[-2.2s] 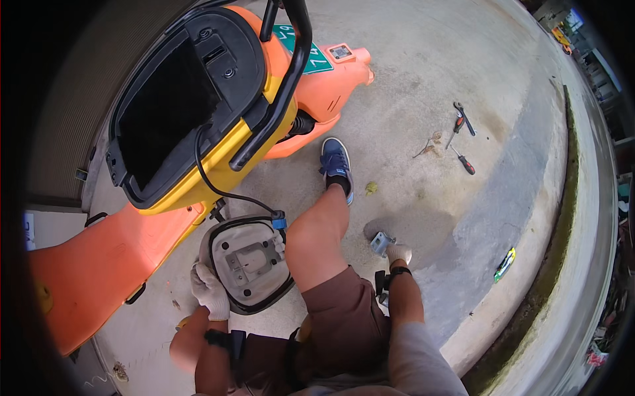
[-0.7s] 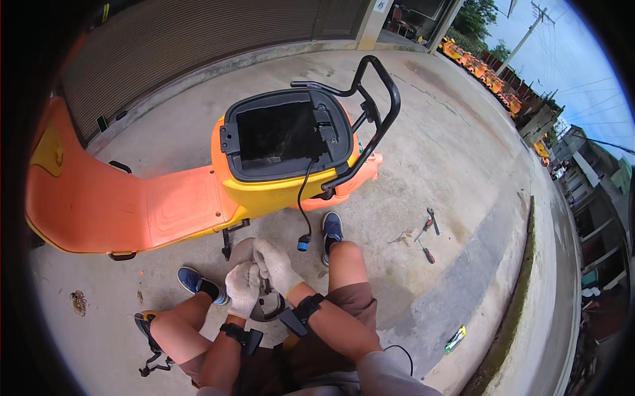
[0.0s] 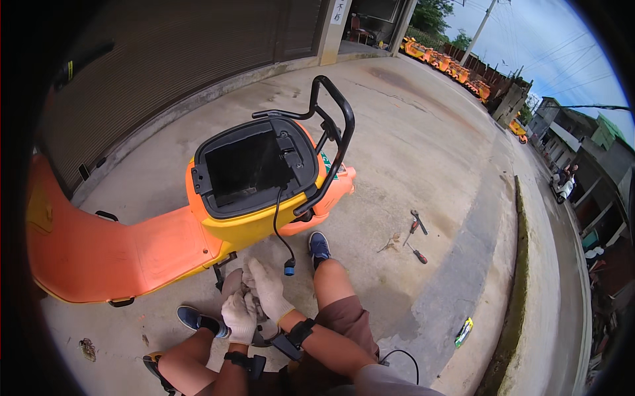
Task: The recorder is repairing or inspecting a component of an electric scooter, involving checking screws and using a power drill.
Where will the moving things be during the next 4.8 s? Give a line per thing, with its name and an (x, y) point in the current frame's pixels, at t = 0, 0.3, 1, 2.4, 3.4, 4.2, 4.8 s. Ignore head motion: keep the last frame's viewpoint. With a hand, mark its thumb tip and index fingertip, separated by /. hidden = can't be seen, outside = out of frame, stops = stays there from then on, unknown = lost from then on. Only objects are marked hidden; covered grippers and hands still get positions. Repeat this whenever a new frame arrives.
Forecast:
grey scooter seat: (248, 302) (246, 294) (244, 299) (251, 300) (259, 299) (247, 304) (237, 309)
small dark metal wrench: hidden (241, 289) (274, 301) hidden hidden (260, 317) (265, 295)
left hand: (248, 296)/(242, 295) (246, 294)/(243, 297) (273, 305)/(272, 295) (249, 297)/(249, 288) (242, 304)/(242, 294) (264, 307)/(264, 297) (262, 321)/(261, 311)
right hand: (255, 263)/(248, 268) (256, 301)/(248, 299) (257, 318)/(252, 307) (281, 284)/(285, 295) (360, 321)/(354, 322) (303, 295)/(295, 295) (258, 302)/(255, 303)

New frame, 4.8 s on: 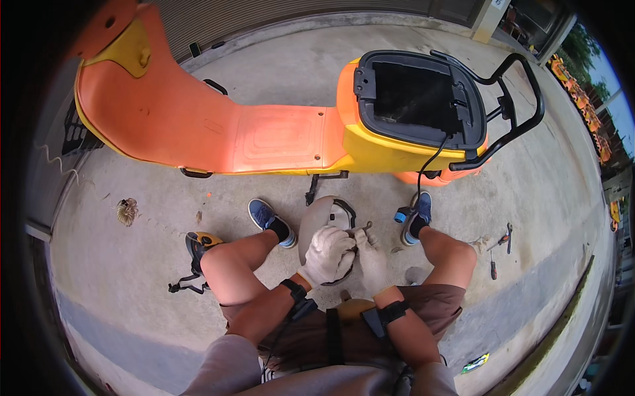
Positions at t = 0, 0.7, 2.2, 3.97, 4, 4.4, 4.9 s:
grey scooter seat: (328, 230) (332, 231) (336, 231) (346, 246) (346, 245) (348, 249) (342, 258)
small dark metal wrench: (365, 230) (340, 244) (333, 251) hidden hidden (387, 253) (386, 245)
left hand: (348, 253)/(353, 244) (329, 237)/(319, 211) (329, 240)/(300, 199) (334, 242)/(325, 215) (339, 242)/(325, 216) (328, 253)/(328, 223) (338, 251)/(329, 226)
right hand: (355, 233)/(349, 231) (339, 236)/(338, 238) (337, 244)/(331, 242) (375, 241)/(371, 244) (375, 241)/(371, 244) (377, 243)/(372, 248) (412, 213)/(406, 213)

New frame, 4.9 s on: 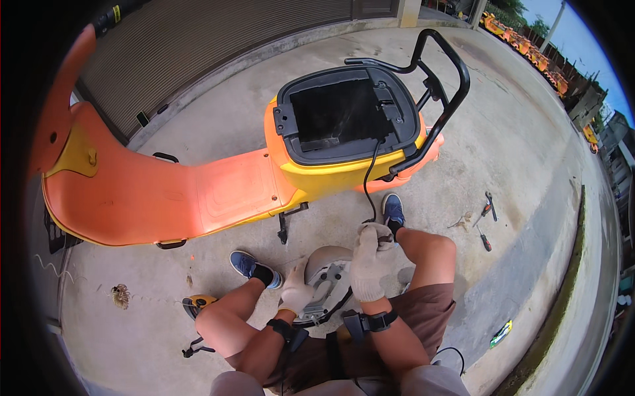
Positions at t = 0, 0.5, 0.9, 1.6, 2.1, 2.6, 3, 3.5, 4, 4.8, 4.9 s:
grey scooter seat: (325, 285) (321, 282) (335, 256) (328, 238) (328, 235) (314, 257) (309, 270) (304, 277) stops
small dark metal wrench: (363, 260) (352, 251) hidden hidden hidden hidden hidden (294, 283) (290, 286) (297, 263) (297, 263)
left hand: (320, 279)/(305, 259) (300, 280)/(291, 253) (305, 271)/(298, 245) (301, 269)/(297, 255) (303, 275)/(294, 258) (298, 251)/(289, 233) (303, 258)/(283, 235) (293, 270)/(276, 248) (296, 273)/(277, 246) (287, 258)/(277, 244) (288, 256)/(277, 243)
right hand: (368, 227)/(363, 229) (341, 256)/(336, 261) (347, 249)/(341, 252) (345, 239)/(338, 246) (348, 198)/(344, 206) (300, 265)/(304, 265) (322, 268)/(322, 274) (289, 296)/(296, 287) (285, 291)/(296, 284) (302, 266)/(297, 259) (302, 266)/(296, 258)

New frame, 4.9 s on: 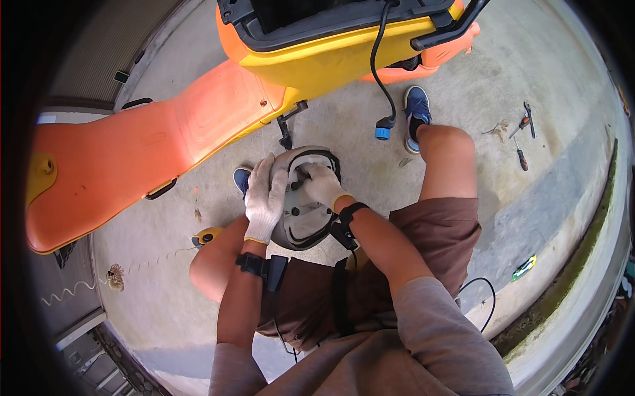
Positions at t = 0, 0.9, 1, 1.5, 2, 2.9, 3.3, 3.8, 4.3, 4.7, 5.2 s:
small dark metal wrench: (302, 175) (283, 186) (281, 185) hidden hidden (285, 211) (299, 200) (317, 187) (332, 185) (341, 184) (334, 171)
left hand: (283, 173)/(270, 158) (268, 167)/(262, 156) (264, 165)/(262, 154) (262, 164)/(263, 151) (265, 166)/(266, 153) (265, 165)/(264, 153) (270, 162)/(264, 154) (265, 161)/(259, 152) (279, 165)/(266, 153) (286, 172)/(268, 155) (290, 183)/(273, 160)
right hand: (308, 178)/(301, 169) (296, 193)/(291, 184) (293, 194)/(289, 185) (297, 202)/(293, 189) (298, 187)/(297, 184) (297, 215)/(294, 209) (292, 221)/(295, 219) (326, 194)/(329, 191) (338, 191)/(342, 186) (341, 189)/(347, 184) (333, 172)/(331, 171)

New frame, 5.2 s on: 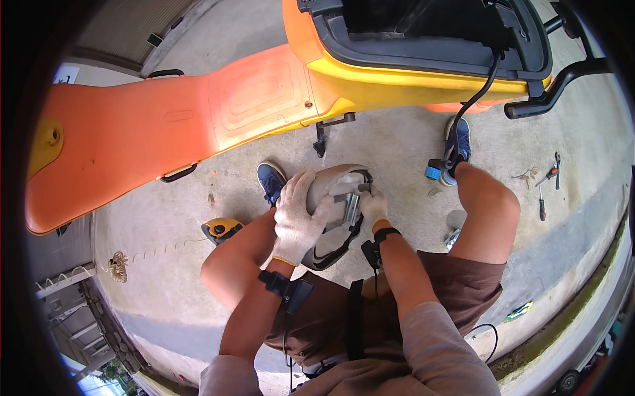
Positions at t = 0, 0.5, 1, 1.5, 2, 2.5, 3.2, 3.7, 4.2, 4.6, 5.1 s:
small dark metal wrench: (364, 188) (365, 187) (364, 190) (356, 183) (352, 185) (350, 185) (352, 215) (351, 211) (348, 211) (343, 210) (373, 190)
left hand: (325, 201)/(311, 173) (326, 199)/(321, 174) (316, 199)/(312, 175) (317, 191)/(320, 174) (320, 193)/(325, 172) (320, 193)/(323, 174) (329, 190)/(326, 170) (329, 186)/(327, 166) (323, 184)/(320, 165) (316, 172)/(312, 157) (324, 187)/(321, 168)
right hand: (363, 189)/(360, 187) (359, 189)/(366, 194) (357, 191)/(365, 195) (352, 187)/(353, 186) (350, 188)/(349, 187) (348, 189)/(349, 187) (351, 222)/(345, 217) (351, 220)/(347, 211) (349, 217)/(345, 208) (334, 221)/(344, 207) (369, 193)/(371, 188)

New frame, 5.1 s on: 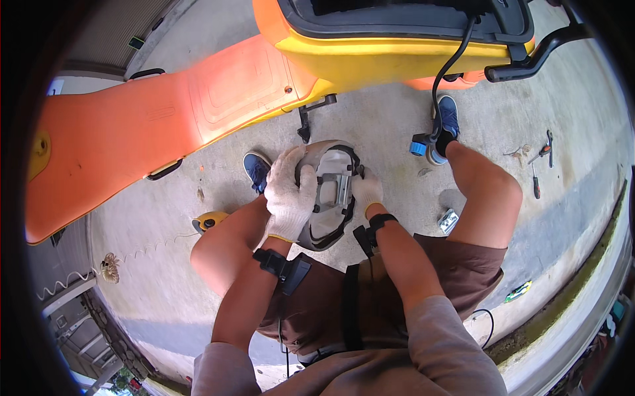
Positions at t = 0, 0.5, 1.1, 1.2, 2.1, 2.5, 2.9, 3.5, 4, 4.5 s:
grey scooter seat: (325, 193) (330, 190) (340, 190) (339, 193) (340, 193) (345, 193) (341, 200) (344, 202) (347, 192) (315, 199)
small dark metal wrench: (360, 172) (351, 178) (358, 183) (360, 182) (369, 195) (369, 202) (370, 200) hidden hidden hidden
left hand: (306, 170)/(302, 151) (316, 186)/(307, 155) (327, 199)/(323, 167) (327, 200)/(323, 169) (325, 183)/(320, 155) (341, 184)/(332, 154) (338, 187)/(319, 148) (301, 220)/(284, 180) (300, 225)/(293, 199) (304, 192)/(272, 165)
right hand: (356, 175)/(359, 170) (341, 189)/(352, 174) (344, 192)/(355, 185) (348, 187)/(356, 186) (360, 191)/(360, 195) (364, 192)/(359, 200) (370, 190)/(366, 197) (395, 177)/(386, 187) (368, 178)/(377, 181) (321, 209)/(330, 199)

